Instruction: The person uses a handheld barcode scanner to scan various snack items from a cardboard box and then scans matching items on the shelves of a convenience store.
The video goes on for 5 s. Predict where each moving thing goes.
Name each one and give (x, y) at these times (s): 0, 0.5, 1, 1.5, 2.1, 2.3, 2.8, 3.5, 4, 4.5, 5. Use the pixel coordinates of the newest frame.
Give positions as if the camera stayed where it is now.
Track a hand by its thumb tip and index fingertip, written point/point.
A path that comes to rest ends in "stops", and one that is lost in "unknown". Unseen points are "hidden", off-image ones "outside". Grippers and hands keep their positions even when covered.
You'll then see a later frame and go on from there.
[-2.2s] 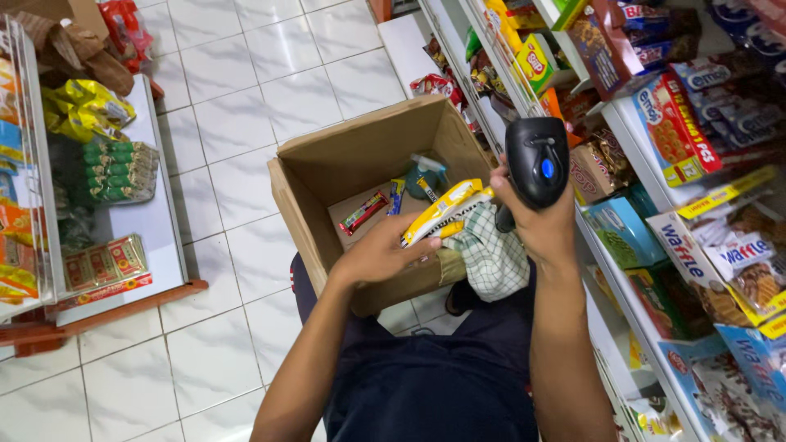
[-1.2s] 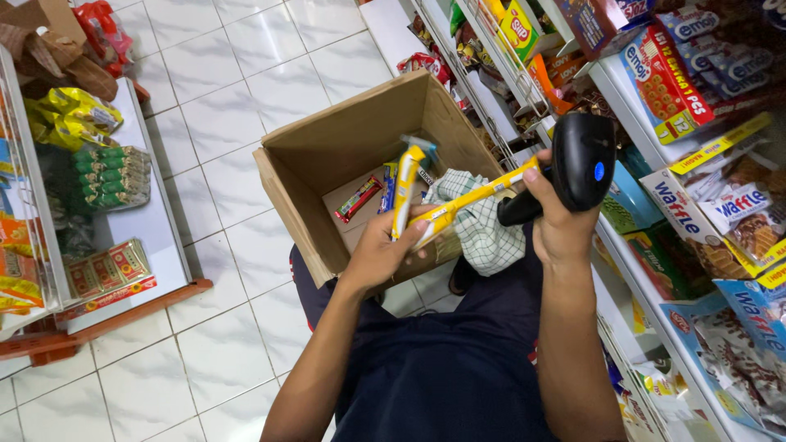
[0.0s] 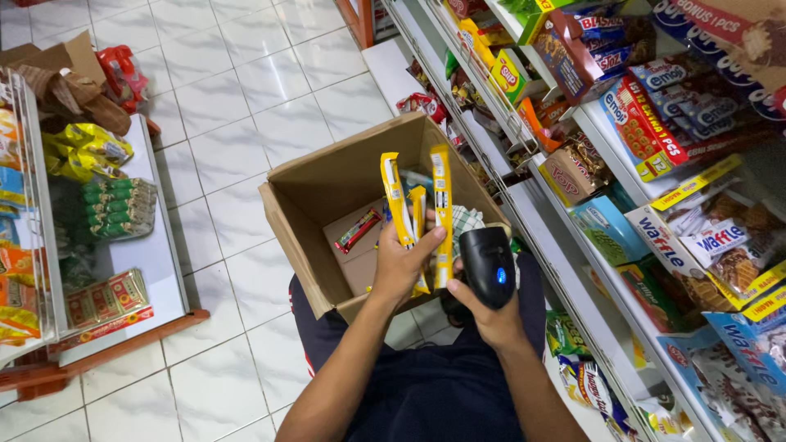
black handheld barcode scanner: (488, 265) (534, 204) (559, 210) (525, 230) (528, 232) (534, 234) (496, 275) (512, 264) (534, 251) (583, 251) (527, 250)
bunch of yellow snack sticks: (416, 219) (426, 247) (398, 237) (415, 232) (413, 234) (416, 233) (401, 230) (406, 226) (429, 249) (415, 245) (410, 230)
left hand: (442, 230)/(437, 217) (434, 276)/(438, 259) (401, 251)/(410, 227) (436, 223)/(436, 204) (466, 242)/(452, 223) (461, 239)/(450, 224) (436, 227)/(430, 219) (442, 231)/(436, 225) (460, 255)/(465, 240) (414, 223)/(441, 210) (397, 206)/(422, 190)
right hand: (452, 285)/(463, 261) (491, 226)/(504, 194) (521, 217)/(542, 197) (484, 235)/(504, 218) (476, 244)/(497, 223) (480, 243)/(503, 223) (469, 296)/(471, 278) (477, 285)/(486, 263) (489, 264)/(502, 245) (539, 249)/(556, 239) (489, 268)/(500, 249)

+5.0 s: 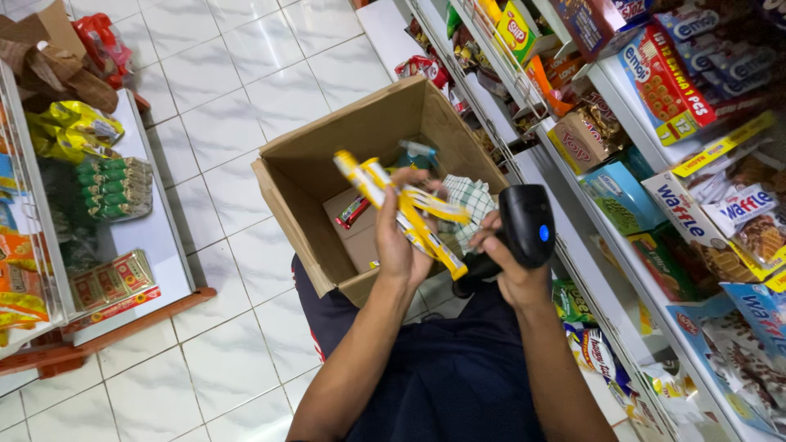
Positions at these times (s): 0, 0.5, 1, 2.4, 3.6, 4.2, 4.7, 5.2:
black handheld barcode scanner: (524, 227) (522, 225) (529, 210) (489, 243) (496, 240) (544, 218) (562, 224) (505, 266)
bunch of yellow snack sticks: (403, 211) (391, 210) (392, 211) (384, 197) (388, 194) (427, 206) (428, 200) (420, 185)
left hand: (388, 186)/(413, 170) (385, 192)/(395, 179) (408, 205)/(404, 194) (423, 188)/(418, 179) (425, 191)/(421, 184) (469, 214)/(456, 199) (467, 205)/(464, 191) (454, 190)/(451, 175)
right hand: (486, 247)/(497, 227) (477, 239)/(489, 220) (479, 221)/(498, 203) (459, 269)/(462, 259) (461, 263)/(467, 246) (493, 224)/(515, 204) (519, 230)/(529, 216) (464, 282)/(474, 273)

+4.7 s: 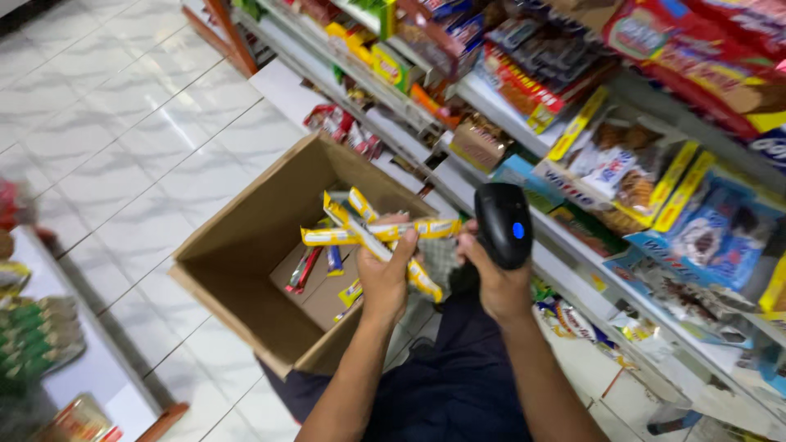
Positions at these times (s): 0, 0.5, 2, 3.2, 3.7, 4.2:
black handheld barcode scanner: (502, 226) (463, 280) (479, 239) (502, 248) (495, 251) (510, 259)
bunch of yellow snack sticks: (376, 238) (364, 226) (419, 258) (386, 266) (388, 277) (389, 274)
left hand: (413, 233)/(407, 220) (397, 223)/(391, 208) (447, 272)/(446, 261) (405, 263)/(404, 251) (425, 270)/(414, 265) (428, 268)/(419, 253)
right hand: (466, 242)/(472, 226) (431, 306)/(438, 295) (439, 266)/(454, 241) (459, 267)/(469, 252) (452, 271)/(466, 253) (465, 274)/(480, 252)

